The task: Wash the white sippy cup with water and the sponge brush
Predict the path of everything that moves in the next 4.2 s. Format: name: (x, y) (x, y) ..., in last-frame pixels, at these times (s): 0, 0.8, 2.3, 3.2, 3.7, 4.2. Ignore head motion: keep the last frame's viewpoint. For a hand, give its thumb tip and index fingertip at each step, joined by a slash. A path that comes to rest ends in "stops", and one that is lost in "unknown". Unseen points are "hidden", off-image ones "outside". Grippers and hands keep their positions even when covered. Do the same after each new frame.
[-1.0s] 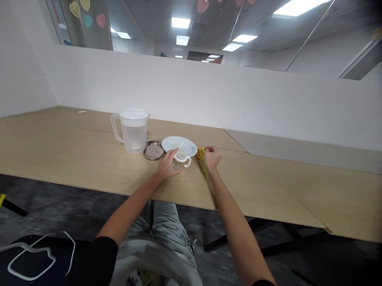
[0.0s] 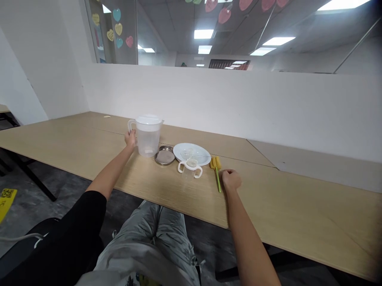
translucent plastic pitcher: (148, 135) (142, 137) (165, 123) (173, 133) stops
left hand: (133, 130)/(134, 132) (127, 135)/(130, 140) (156, 104)/(152, 111) (178, 115)/(172, 117) (180, 116)/(175, 117) (181, 117)/(177, 118)

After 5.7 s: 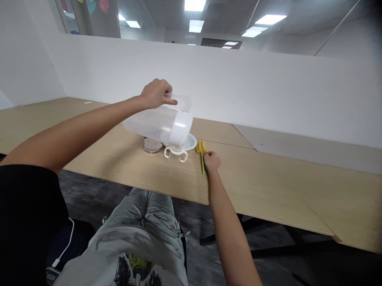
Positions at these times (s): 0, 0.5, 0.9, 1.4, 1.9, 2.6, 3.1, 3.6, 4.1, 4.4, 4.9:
translucent plastic pitcher: (161, 125) (160, 125) (160, 124) (158, 125) (158, 118) (144, 92) (128, 112) (129, 120) stops
left hand: (170, 99)/(163, 98) (173, 103)/(164, 100) (174, 103)/(163, 99) (171, 103)/(162, 100) (167, 101)/(160, 99) (120, 83)/(125, 93) (108, 108)/(114, 114) (111, 115)/(113, 122) (113, 117)/(117, 123) (116, 117)/(117, 123) (163, 122)/(163, 118)

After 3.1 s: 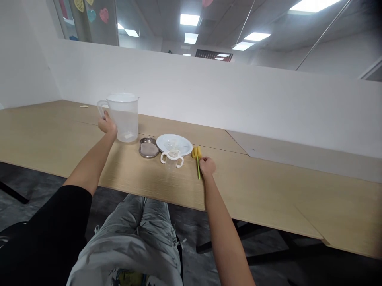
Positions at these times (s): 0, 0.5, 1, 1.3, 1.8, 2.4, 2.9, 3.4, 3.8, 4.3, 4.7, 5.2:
translucent plastic pitcher: (125, 117) (126, 125) stops
yellow sponge brush with green handle: (197, 159) (197, 159) (197, 159) (197, 159) (201, 158) (210, 152) (210, 146) (190, 142) (191, 143) (186, 144) (182, 146) (180, 145)
clear spout with weighted straw: hidden hidden hidden hidden hidden hidden (178, 135) (176, 137) (173, 138) (171, 143) (169, 145) (167, 143)
left hand: (105, 112)/(110, 119) (107, 120)/(109, 127) (109, 121)/(113, 128) (112, 122)/(113, 128) (159, 127)/(160, 124) (181, 144)/(175, 148) (179, 138)/(176, 138) (179, 137)/(179, 134) (172, 137)/(173, 136) (170, 141)/(172, 140) (170, 144)/(170, 143) (167, 143)/(167, 142)
right hand: (202, 160)/(201, 160) (203, 161)/(201, 160) (202, 160)/(201, 160) (203, 160)/(201, 160) (199, 158)/(200, 162) (208, 154)/(205, 157) (209, 153)/(206, 151) (194, 152)/(193, 145) (196, 154)/(195, 146) (192, 152)/(191, 147) (189, 153)/(187, 147) (187, 153)/(185, 148)

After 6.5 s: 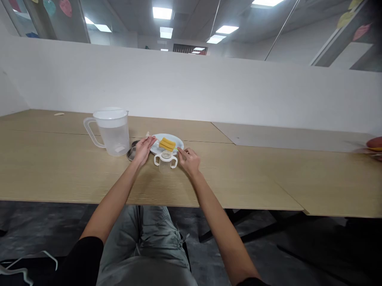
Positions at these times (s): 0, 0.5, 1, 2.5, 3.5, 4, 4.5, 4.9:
yellow sponge brush with green handle: (173, 147) (174, 144) (176, 143) (176, 143) (181, 141) (181, 141) (173, 146) (174, 147)
clear spout with weighted straw: (150, 137) (150, 136) (136, 137) hidden (139, 151) stops
left hand: (152, 137)/(153, 138) (151, 135)/(152, 138) (137, 136)/(137, 137) (143, 143)/(144, 143) (162, 146)/(164, 143) (161, 144)/(160, 138) (153, 136)/(156, 134) (161, 141)/(164, 137)
right hand: (180, 152)/(178, 148) (180, 151)/(178, 146) (182, 150)/(180, 146) (182, 150)/(180, 148) (188, 151)/(186, 146) (188, 152)/(185, 146) (182, 153)/(177, 148) (181, 154)/(177, 148)

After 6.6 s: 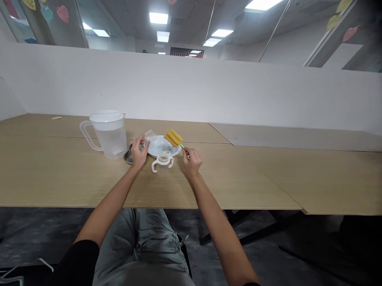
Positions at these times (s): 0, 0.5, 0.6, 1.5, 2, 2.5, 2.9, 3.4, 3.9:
clear plastic cup cap: (149, 137) (137, 146) (137, 147) (138, 149) stops
left hand: (148, 142)/(145, 135) (136, 144)/(128, 136) (136, 144)/(130, 138) (140, 148)/(136, 141) (154, 148)/(156, 148) (160, 155)/(161, 157) (162, 151)/(162, 153) (167, 151)/(169, 152) (162, 143)/(162, 140)

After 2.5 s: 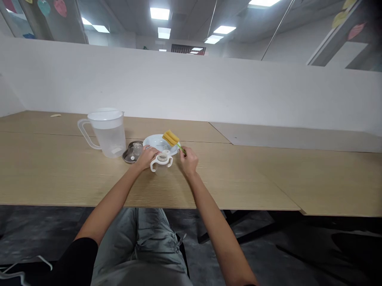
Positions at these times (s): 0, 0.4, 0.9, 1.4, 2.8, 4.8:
yellow sponge brush with green handle: (175, 142) (174, 142) (173, 142) (173, 142) (160, 138) (183, 127)
small clear cup part: hidden hidden hidden (159, 141) (144, 140) (152, 140)
left hand: (159, 153)/(161, 156) (161, 150)/(161, 152) (167, 150)/(168, 150) (162, 141)/(162, 139) (147, 139)/(147, 137) (152, 142)/(153, 142)
right hand: (181, 149)/(180, 148) (180, 149)/(179, 148) (180, 149)/(178, 148) (179, 149)/(178, 148) (163, 147)/(166, 150) (185, 135)/(183, 132)

